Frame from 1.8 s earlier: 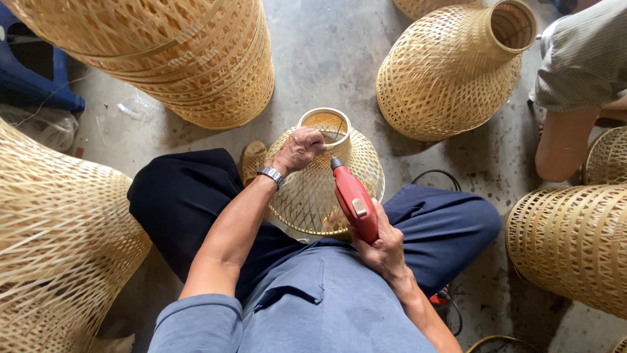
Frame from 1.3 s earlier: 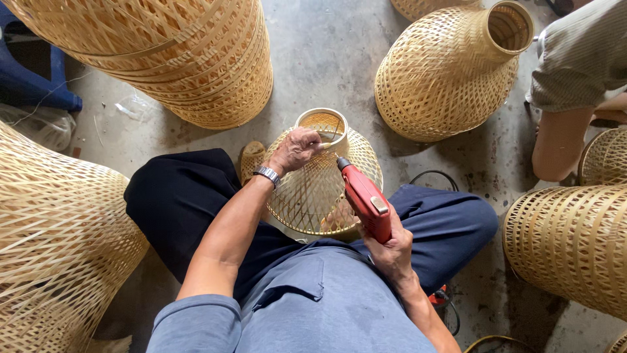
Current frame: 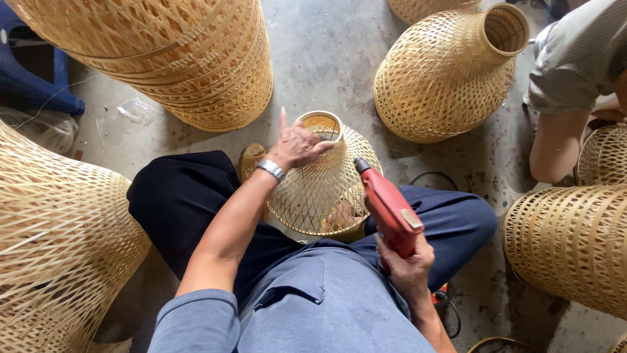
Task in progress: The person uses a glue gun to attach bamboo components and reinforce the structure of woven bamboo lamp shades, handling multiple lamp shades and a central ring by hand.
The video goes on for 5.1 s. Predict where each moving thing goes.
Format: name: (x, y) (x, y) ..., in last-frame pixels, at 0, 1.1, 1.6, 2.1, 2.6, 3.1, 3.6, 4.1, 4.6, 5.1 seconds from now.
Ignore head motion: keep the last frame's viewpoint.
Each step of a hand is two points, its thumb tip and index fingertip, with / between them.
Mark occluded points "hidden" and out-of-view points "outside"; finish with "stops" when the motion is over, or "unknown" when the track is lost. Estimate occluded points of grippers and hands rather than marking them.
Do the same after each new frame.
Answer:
red electric drill: (392, 211) (397, 208) (369, 201) (363, 200) (362, 198) (361, 199) (355, 198) (370, 201) (369, 197) (368, 195)
right hand: (379, 238)/(390, 221) (384, 235)/(394, 219) (364, 230)/(381, 199) (359, 227)/(375, 196) (357, 225)/(375, 194) (357, 226)/(376, 194) (353, 222)/(373, 193) (363, 226)/(383, 197) (363, 222)/(377, 196) (363, 218)/(378, 191)

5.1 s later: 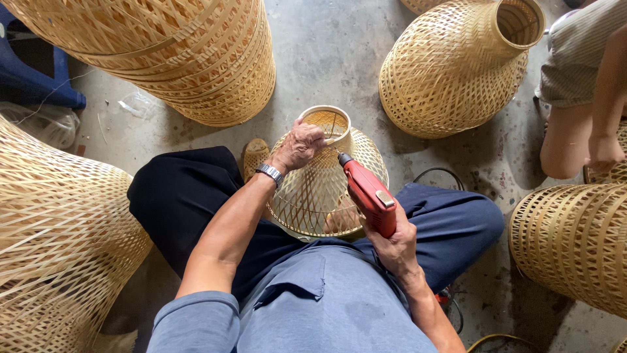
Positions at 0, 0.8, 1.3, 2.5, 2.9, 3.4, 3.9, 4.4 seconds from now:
red electric drill: (369, 197) (416, 205) (457, 226) (458, 215) (444, 212) (439, 214) (448, 209) (454, 199)
woven bamboo lamp shade: (325, 175) (325, 169) (335, 143) (570, 27) (513, 57) (502, 64) (482, 62) (482, 62)
left hand: (326, 142)/(319, 144) (324, 154)/(320, 148) (348, 119)/(342, 111) (596, 7)/outside (536, 48)/(537, 44) (514, 45)/(521, 52) (503, 64)/(529, 34) outside
right hand: (364, 221)/(380, 194) (403, 236)/(424, 209) (444, 247)/(449, 231) (454, 238)/(446, 229) (441, 240)/(439, 222) (432, 241)/(437, 222) (443, 236)/(440, 219) (447, 223)/(443, 212)

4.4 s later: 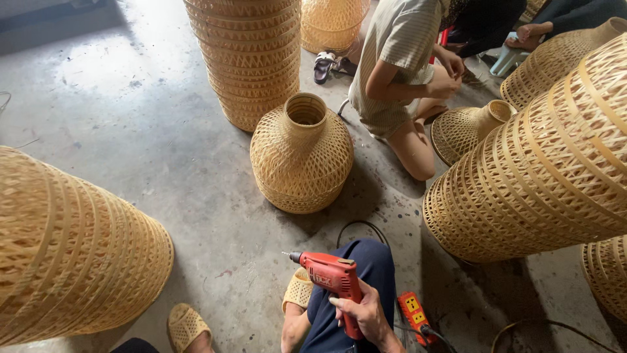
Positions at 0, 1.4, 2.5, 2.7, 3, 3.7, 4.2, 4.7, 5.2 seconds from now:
red electric drill: (331, 274) (301, 293) (435, 272) (396, 267) (343, 290) (273, 309) (257, 320) (249, 319) (247, 319)
woven bamboo lamp shade: outside outside (131, 252) (150, 247) (216, 269) (241, 291) (238, 295) stops
left hand: (94, 179)/(80, 149) (9, 210)/(8, 194) (123, 255)/(127, 263) (195, 270)/(195, 273) (216, 275)/(215, 281) (226, 277)/(219, 272) (216, 275)/(214, 277) (212, 274)/(212, 276) (208, 276)/(212, 279)
right hand: (335, 299)/(332, 289) (305, 313)/(302, 301) (423, 321)/(415, 271) (386, 311)/(392, 267) (340, 332)/(338, 297) (280, 345)/(279, 314) (267, 350)/(262, 311) (260, 347)/(252, 310) (259, 345)/(255, 306)

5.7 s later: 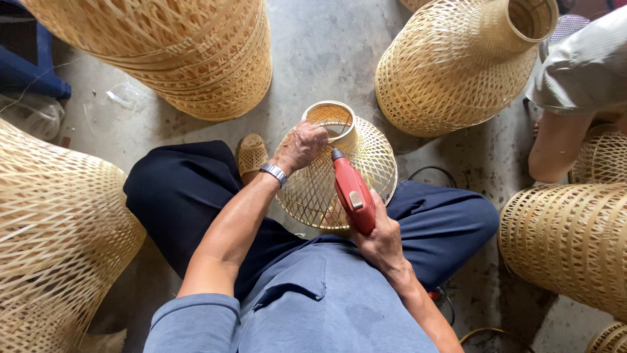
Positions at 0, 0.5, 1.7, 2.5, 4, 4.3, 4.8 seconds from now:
red electric drill: (353, 194) (368, 198) (396, 213) (397, 214) (360, 199) (352, 197) (366, 201)
woven bamboo lamp shade: (334, 169) (333, 168) (332, 172) (336, 156) (326, 174) stops
left hand: (322, 136)/(322, 140) (327, 138)/(323, 140) (328, 134)/(339, 133) (329, 145)/(332, 140) (328, 138)/(322, 137) stops
right hand: (350, 219)/(371, 188) (361, 224)/(380, 194) (381, 244)/(392, 227) (384, 243)/(395, 226) (354, 225)/(372, 195) (350, 225)/(373, 194) (360, 225)/(378, 197)

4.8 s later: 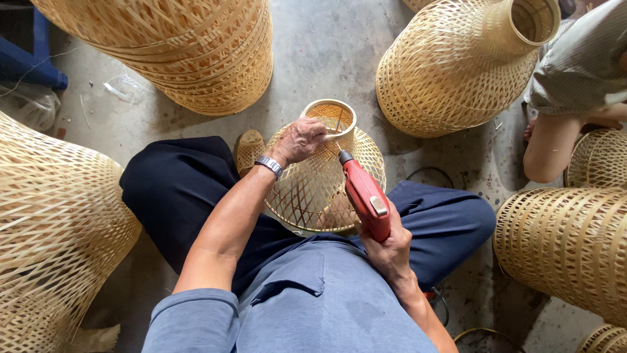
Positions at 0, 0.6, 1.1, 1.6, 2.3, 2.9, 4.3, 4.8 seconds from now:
red electric drill: (365, 199) (363, 197) (369, 204) (420, 221) (380, 211) (363, 203) (369, 201) (367, 199)
left hand: (328, 139)/(321, 138) (325, 138)/(320, 140) (325, 139)/(321, 141) (351, 128)/(338, 125) (325, 147)/(326, 140) (324, 140)/(320, 138) stops
right hand: (359, 223)/(378, 195) (357, 221)/(376, 192) (362, 231)/(382, 203) (402, 249)/(416, 234) (370, 236)/(389, 210) (358, 231)/(374, 200) (362, 226)/(379, 198) (360, 224)/(378, 195)

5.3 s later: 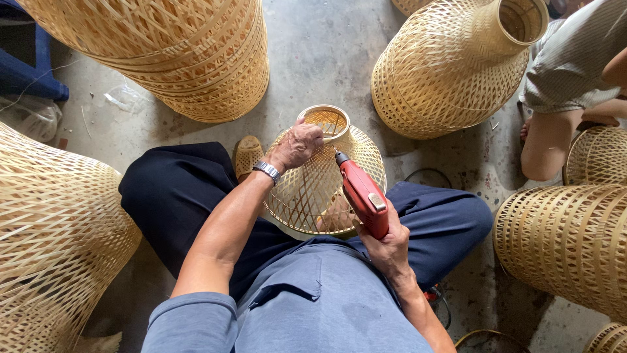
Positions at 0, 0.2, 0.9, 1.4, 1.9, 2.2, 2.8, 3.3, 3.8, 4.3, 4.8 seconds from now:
red electric drill: (363, 197) (363, 197) (404, 203) (454, 219) (461, 219) (456, 211) (444, 212) (441, 213) (430, 207) (437, 213) (445, 213)
woven bamboo lamp shade: (324, 174) (324, 173) (320, 174) (322, 132) (401, 46) (527, 13) (480, 70) (479, 80) stops
left hand: (319, 140)/(319, 144) (318, 137)/(319, 144) (321, 154)/(314, 146) (353, 112)/(350, 104) (486, 14)/(484, 1) outside (522, 50)/(548, 31) outside outside outside unknown
right hand: (356, 222)/(373, 193) (358, 222)/(374, 193) (390, 232)/(403, 213) (439, 242)/(445, 226) (450, 239)/(445, 230) (448, 232)/(444, 224) (440, 235)/(440, 217) (425, 234)/(426, 220) (419, 224)/(421, 216) (424, 233)/(425, 227) (429, 235)/(430, 225)

